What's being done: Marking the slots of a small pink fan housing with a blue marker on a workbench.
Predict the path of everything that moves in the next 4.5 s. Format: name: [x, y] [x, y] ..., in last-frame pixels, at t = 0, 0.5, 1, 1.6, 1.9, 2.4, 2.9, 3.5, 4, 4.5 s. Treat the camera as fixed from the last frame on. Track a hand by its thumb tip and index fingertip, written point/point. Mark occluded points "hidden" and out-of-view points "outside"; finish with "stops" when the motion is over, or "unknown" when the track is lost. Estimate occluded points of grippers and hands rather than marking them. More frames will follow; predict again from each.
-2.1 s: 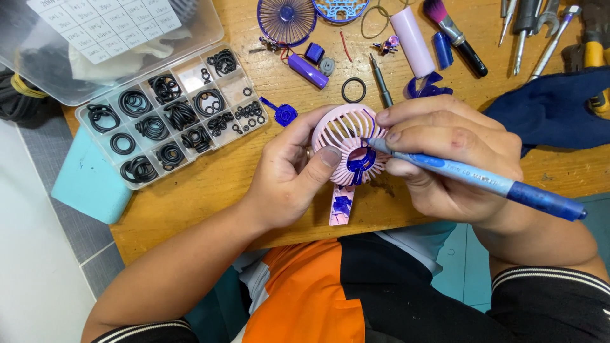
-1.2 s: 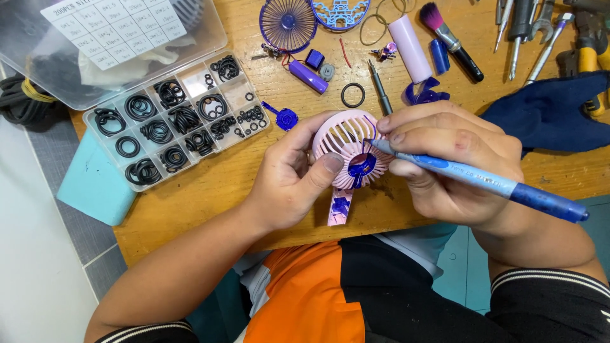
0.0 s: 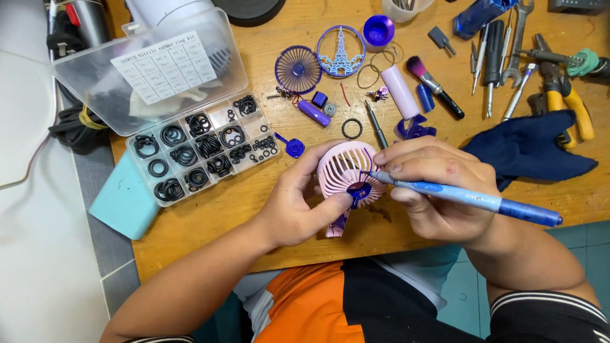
blue marker: [464, 196] [468, 193] [469, 192] [466, 198] [467, 199] [467, 200] [479, 217] stops
right hand: [393, 192]/[394, 173] [398, 188]/[396, 170] [399, 184]/[399, 169] [395, 191]/[396, 173] [396, 190]/[398, 172] [396, 191]/[397, 175] [411, 209]/[414, 189] [403, 212]/[404, 193] [406, 213]/[408, 192] [404, 208]/[410, 189]

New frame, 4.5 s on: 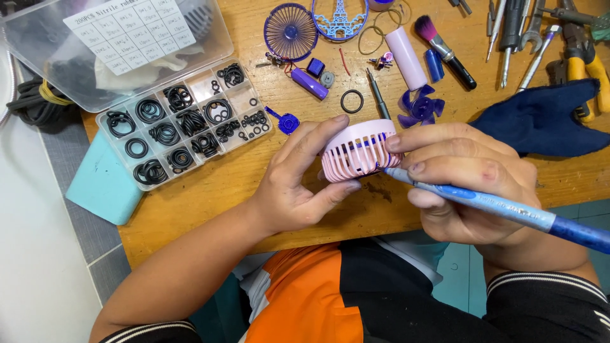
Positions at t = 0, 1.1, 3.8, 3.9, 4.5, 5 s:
pink fan housing: [360, 151] [362, 154] [357, 130] [360, 130] [351, 136] [360, 156]
blue marker: [498, 207] [513, 193] [432, 153] [436, 152] [432, 154] [522, 208]
right hand: [412, 192]/[420, 170] [446, 186]/[444, 159] [366, 172]/[411, 109] [369, 172]/[415, 109] [380, 174]/[418, 118] [446, 204]/[443, 174]

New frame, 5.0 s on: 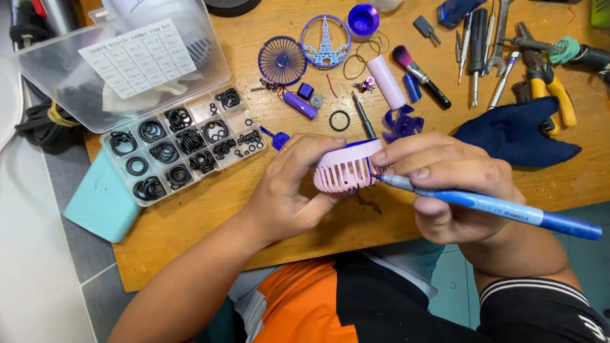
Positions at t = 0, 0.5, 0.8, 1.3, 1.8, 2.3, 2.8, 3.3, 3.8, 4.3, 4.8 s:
blue marker: [486, 204] [472, 207] [471, 205] [473, 208] [474, 210] [473, 210] [472, 208] stops
left hand: [346, 187]/[339, 144] [348, 185]/[344, 149] [349, 185]/[344, 149] [349, 186]/[345, 151] [348, 186]/[347, 152] stops
right hand: [423, 204]/[419, 178] [406, 208]/[404, 182] [405, 207]/[405, 183] [407, 208]/[405, 185] [407, 213]/[403, 186] [405, 212]/[403, 187] [405, 211]/[415, 181] [406, 208]/[406, 184] [406, 206]/[415, 178] [409, 204]/[413, 182] [406, 203]/[418, 174]

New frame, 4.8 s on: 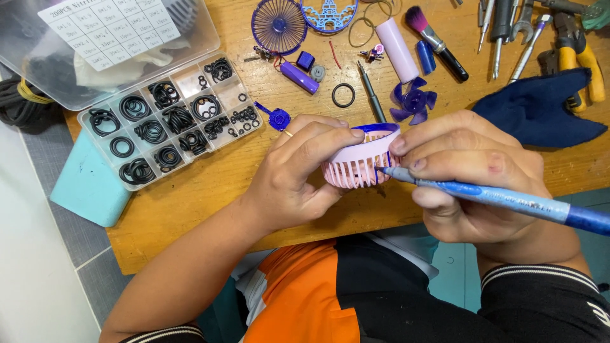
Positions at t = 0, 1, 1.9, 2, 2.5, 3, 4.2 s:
blue marker: [496, 196] [497, 194] [495, 193] [496, 193] [495, 193] [496, 201] [485, 204]
right hand: [419, 192]/[434, 159] [421, 188]/[421, 165] [420, 192]/[420, 166] [418, 191]/[423, 165] [421, 190]/[421, 165] [426, 194]/[446, 164] [411, 196]/[416, 174]

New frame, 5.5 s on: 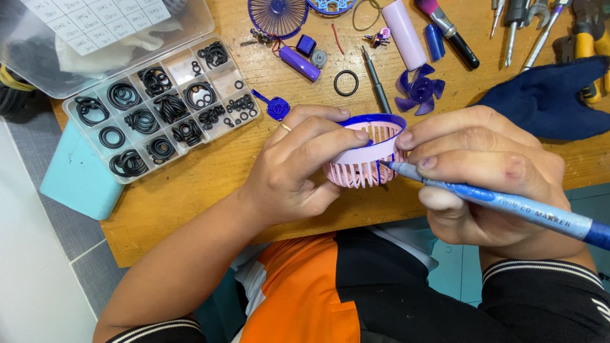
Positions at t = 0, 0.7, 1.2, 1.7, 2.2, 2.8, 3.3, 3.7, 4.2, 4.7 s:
pink fan housing: [367, 152] [366, 151] [337, 115] [344, 126] [350, 118] [366, 109] [350, 109] [349, 111] [352, 114] [347, 117]
blue marker: [498, 200] [499, 198] [510, 192] [443, 110] [451, 105] [482, 101] [451, 84] [447, 90] [453, 96] [448, 101]
left hand: [350, 162]/[359, 138] [350, 161]/[356, 134] [345, 154]/[313, 83] [337, 150]/[322, 79] outside [311, 176]/[306, 157] [310, 119]/[323, 66] [313, 121]/[322, 69] outside unknown
right hand: [425, 193]/[446, 165] [433, 191]/[436, 167] [447, 163]/[450, 148] [384, 127]/[409, 71] [390, 118]/[416, 62] [414, 115]/[449, 53] [395, 99]/[416, 43] [393, 103]/[415, 47] [396, 112]/[423, 55] [390, 116]/[415, 60]

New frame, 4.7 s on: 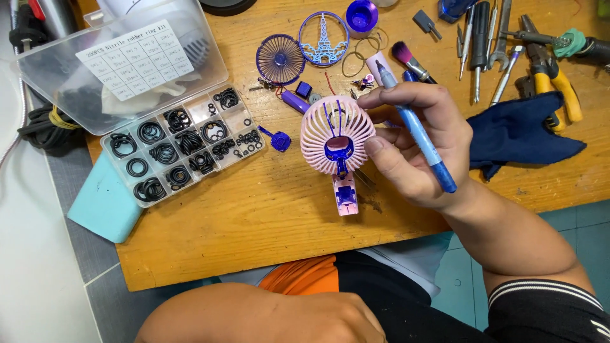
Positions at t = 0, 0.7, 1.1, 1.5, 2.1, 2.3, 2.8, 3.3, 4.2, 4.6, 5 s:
blue marker: [417, 128] [423, 138] [446, 179] [435, 183] [433, 187] [432, 187] [434, 186] [434, 186] [436, 185] [446, 184] [439, 186]
right hand: [372, 141]/[388, 97] [385, 144]/[402, 104] [390, 171]/[390, 149] [378, 173]/[384, 154] [372, 173]/[377, 158] [371, 173]/[376, 159] [372, 174]/[377, 155] [372, 173]/[377, 155] [373, 175]/[378, 157] [378, 177]/[382, 158] [374, 176]/[377, 158]

